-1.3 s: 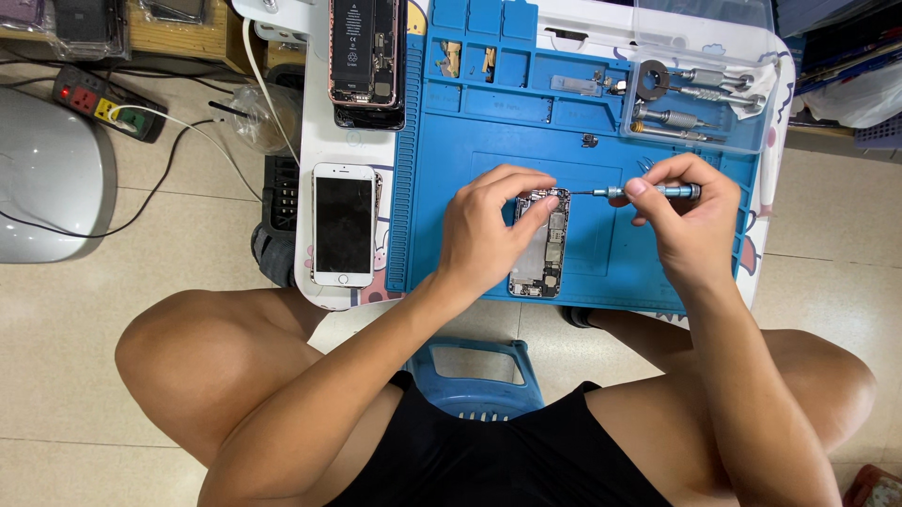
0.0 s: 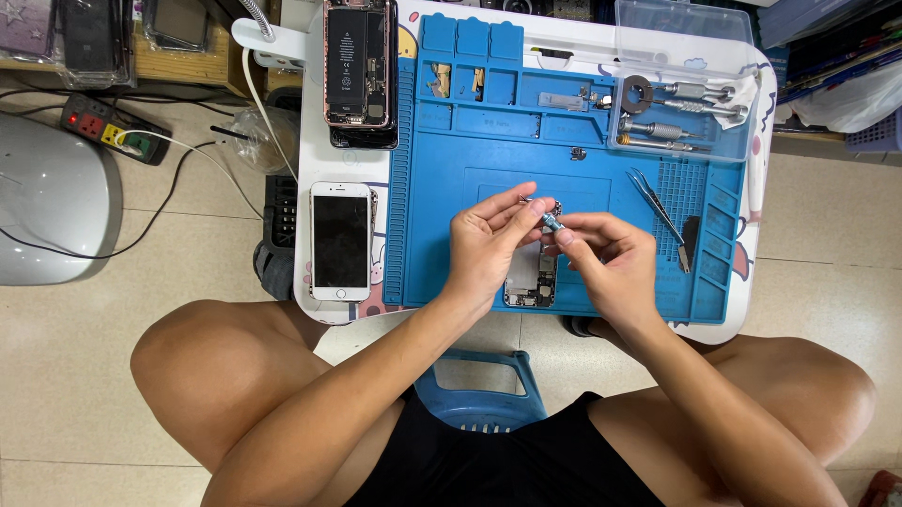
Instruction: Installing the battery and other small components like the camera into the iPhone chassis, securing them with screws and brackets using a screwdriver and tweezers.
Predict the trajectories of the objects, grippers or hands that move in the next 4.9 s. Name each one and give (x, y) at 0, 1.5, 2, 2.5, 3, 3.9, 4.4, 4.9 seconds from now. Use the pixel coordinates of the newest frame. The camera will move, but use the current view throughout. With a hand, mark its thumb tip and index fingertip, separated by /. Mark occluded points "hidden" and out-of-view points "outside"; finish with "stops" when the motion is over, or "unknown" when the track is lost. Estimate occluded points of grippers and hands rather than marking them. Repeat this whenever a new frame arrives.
blue precision screwdriver: (551, 223) (555, 275) (555, 282) (554, 283) (554, 282) (555, 281) (550, 283) (547, 286)
curved metal tweezers: (657, 206) (645, 197) (605, 222) (599, 223) (603, 220) (604, 219) (617, 206) (603, 165)
left hand: (543, 206)/(537, 183) (554, 236)/(550, 217) (550, 237)/(547, 217) (550, 241)/(548, 220) (550, 241)/(548, 218) (554, 238)/(553, 217) (551, 240)/(549, 221) (550, 246)/(550, 228)
right hand: (554, 234)/(554, 220) (603, 198)/(604, 198) (565, 220)/(572, 220) (563, 222)/(570, 222) (566, 218)/(574, 216) (565, 217)/(573, 217) (578, 196)/(582, 199) (578, 156)/(578, 159)

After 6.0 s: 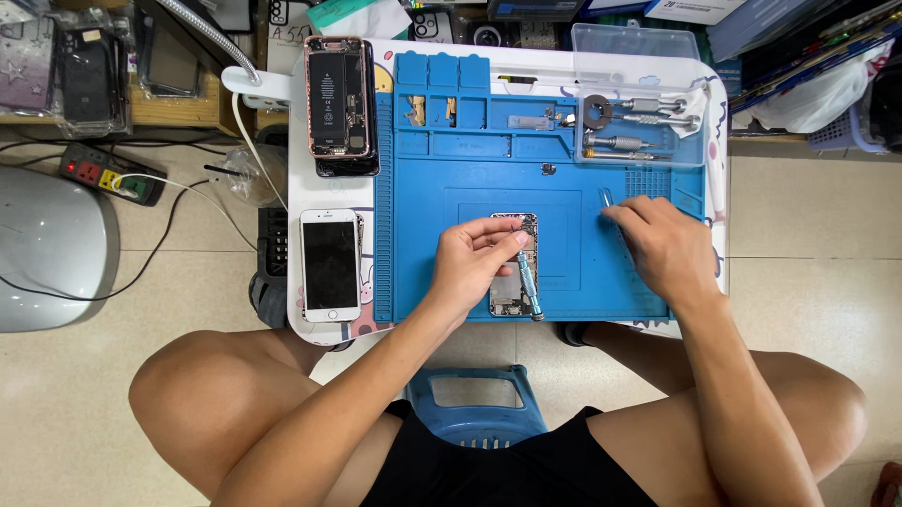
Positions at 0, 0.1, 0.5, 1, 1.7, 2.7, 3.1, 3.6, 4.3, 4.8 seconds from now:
blue precision screwdriver: (528, 283) (532, 280) (541, 257) (668, 209) (632, 198) stops
grey precision screwdriver: (645, 106) (645, 106) (645, 106) (645, 106) (645, 106) (647, 102) (680, 100) (576, 208) (551, 200) (543, 202)
left hand: (528, 237)/(520, 222) (525, 234)/(520, 220) (531, 226)/(525, 211) (514, 229)/(513, 212) (509, 248)/(504, 224) (507, 265)/(507, 232) (513, 269)/(507, 228) (522, 271)/(510, 227) stops
right hand: (622, 216)/(613, 216) (621, 226)/(610, 221) (532, 279)/(535, 263) (655, 212)/(664, 218) (634, 187)/(660, 199) (673, 109)/(675, 97) (703, 82)/(710, 81) (575, 209)/(582, 202) (541, 200)/(544, 198) (531, 202)/(532, 198)

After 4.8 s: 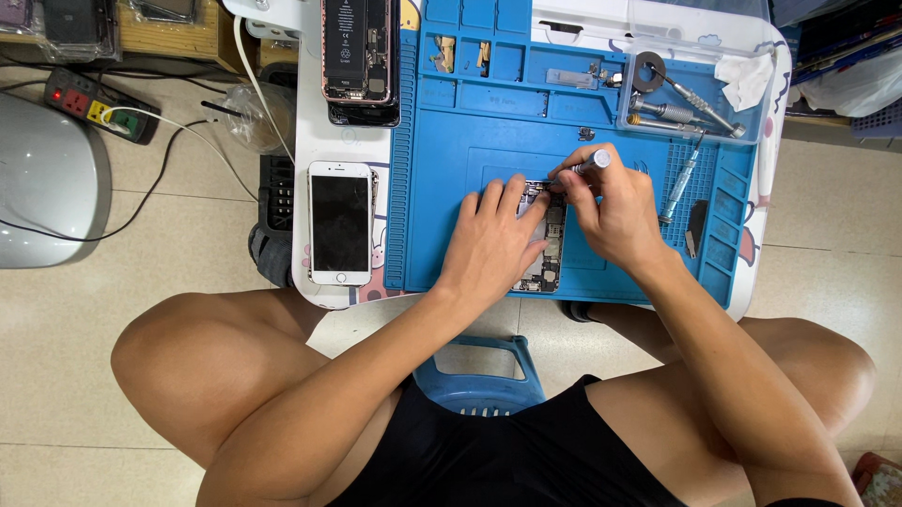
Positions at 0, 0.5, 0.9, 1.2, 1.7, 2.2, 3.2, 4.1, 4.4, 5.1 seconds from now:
grey precision screwdriver: (579, 169) (572, 180) (570, 177) (568, 177) (565, 179) (565, 179) (578, 172) (719, 72) (702, 74) (702, 74)
silver ribbed screwdriver: (698, 103) (698, 103) (698, 103) (698, 103) (698, 103) (698, 103) (698, 103) (698, 103) (698, 103) (745, 93)
left hand: (544, 245)/(544, 202) (543, 246)/(543, 203) (542, 245)/(542, 202) (543, 244)/(542, 200) (543, 245)/(542, 201) (542, 245)/(542, 200) (543, 243)/(542, 199) (552, 236)/(548, 183) (553, 237)/(545, 186) (551, 243)/(543, 190)
right hand: (567, 168)/(569, 163) (555, 176)/(564, 172) (566, 165)/(577, 160) (566, 176)/(562, 159) (576, 163)/(567, 155) (579, 163)/(569, 157) (571, 175)/(575, 150) (709, 79)/(708, 60) (731, 71)/(729, 68) (744, 92)/(748, 93)

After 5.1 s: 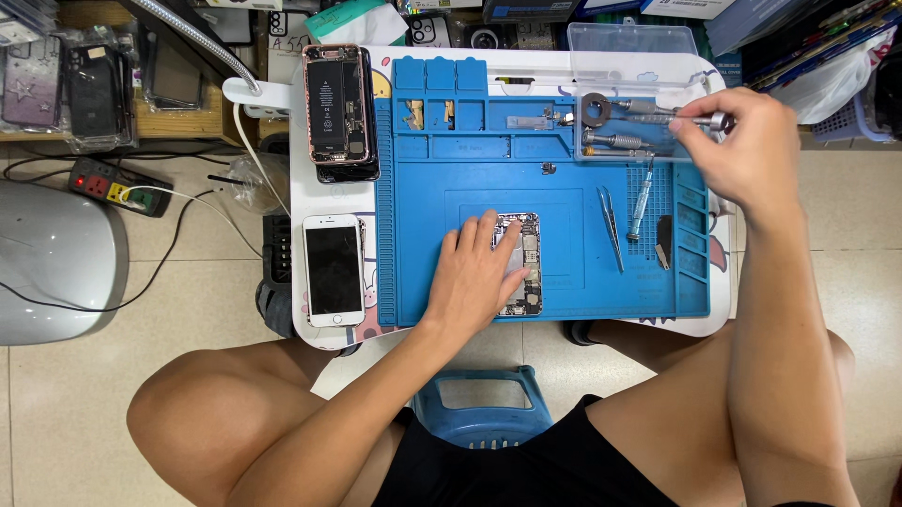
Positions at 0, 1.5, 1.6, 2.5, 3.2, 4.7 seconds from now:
silver ribbed screwdriver: (676, 121) (547, 209) (545, 210) (537, 220) stops
right hand: (676, 120)/(681, 121) (542, 199)/(547, 203) (542, 199)/(548, 204) (534, 206)/(530, 199) (543, 199)/(531, 180) (543, 206)/(539, 195)

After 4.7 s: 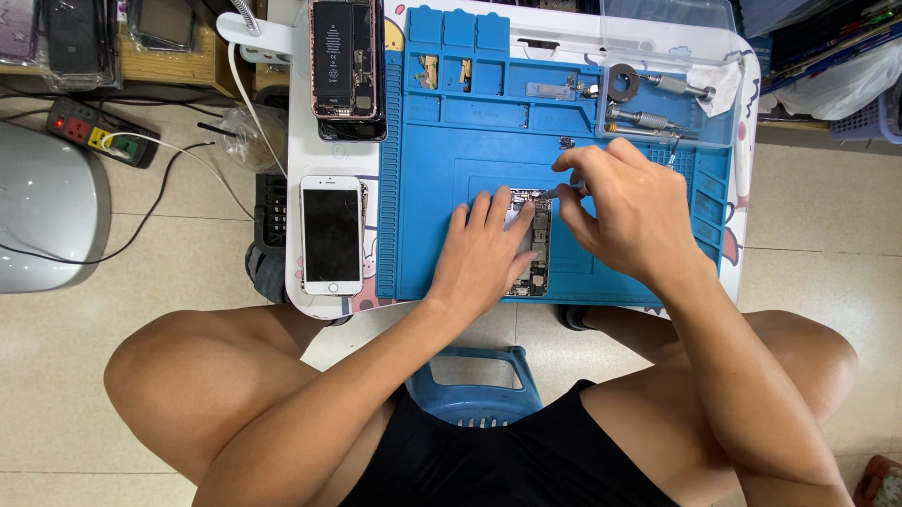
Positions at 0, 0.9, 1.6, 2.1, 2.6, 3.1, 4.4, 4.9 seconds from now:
curved metal tweezers: hidden (656, 214) (656, 214) (656, 214) (632, 207) (717, 199) (709, 191) (637, 156)
silver ribbed screwdriver: (564, 192) (602, 179) (696, 91) (683, 111) stops
left hand: (536, 256)/(529, 209) (535, 210)/(533, 209) (535, 207)/(539, 204) (518, 186)/(527, 183) (507, 178)/(519, 167) (521, 182)/(533, 170) (543, 189)/(561, 181) (523, 216)/(521, 184)
right hand: (565, 182)/(562, 169) (614, 156)/(616, 144) (706, 96)/(701, 86) (673, 126)/(680, 128) (617, 183)/(617, 182) (615, 208)/(632, 167) (590, 207)/(582, 207) (582, 166)/(580, 162)

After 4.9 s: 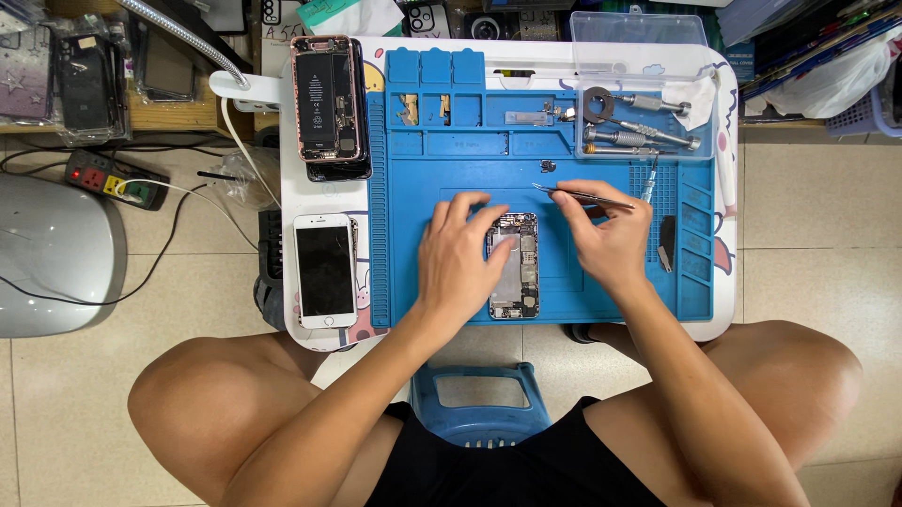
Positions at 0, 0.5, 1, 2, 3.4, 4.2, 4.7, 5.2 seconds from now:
curved metal tweezers: (585, 197) (559, 189) (566, 217) (549, 227) (584, 225) (580, 255) (583, 236) (560, 178)
left hand: (508, 241)/(504, 210) (508, 256)/(505, 219) (508, 256)/(509, 227) (508, 255)/(511, 223) (520, 232)/(525, 232) (521, 235)/(526, 230) (514, 243)/(514, 217) (500, 263)/(500, 222)
right hand: (561, 192)/(558, 187) (549, 183)/(545, 178) (549, 214)/(547, 211) (539, 221)/(537, 216) (561, 231)/(558, 226) (554, 237)/(550, 239) (558, 221)/(556, 222) (548, 170)/(546, 167)

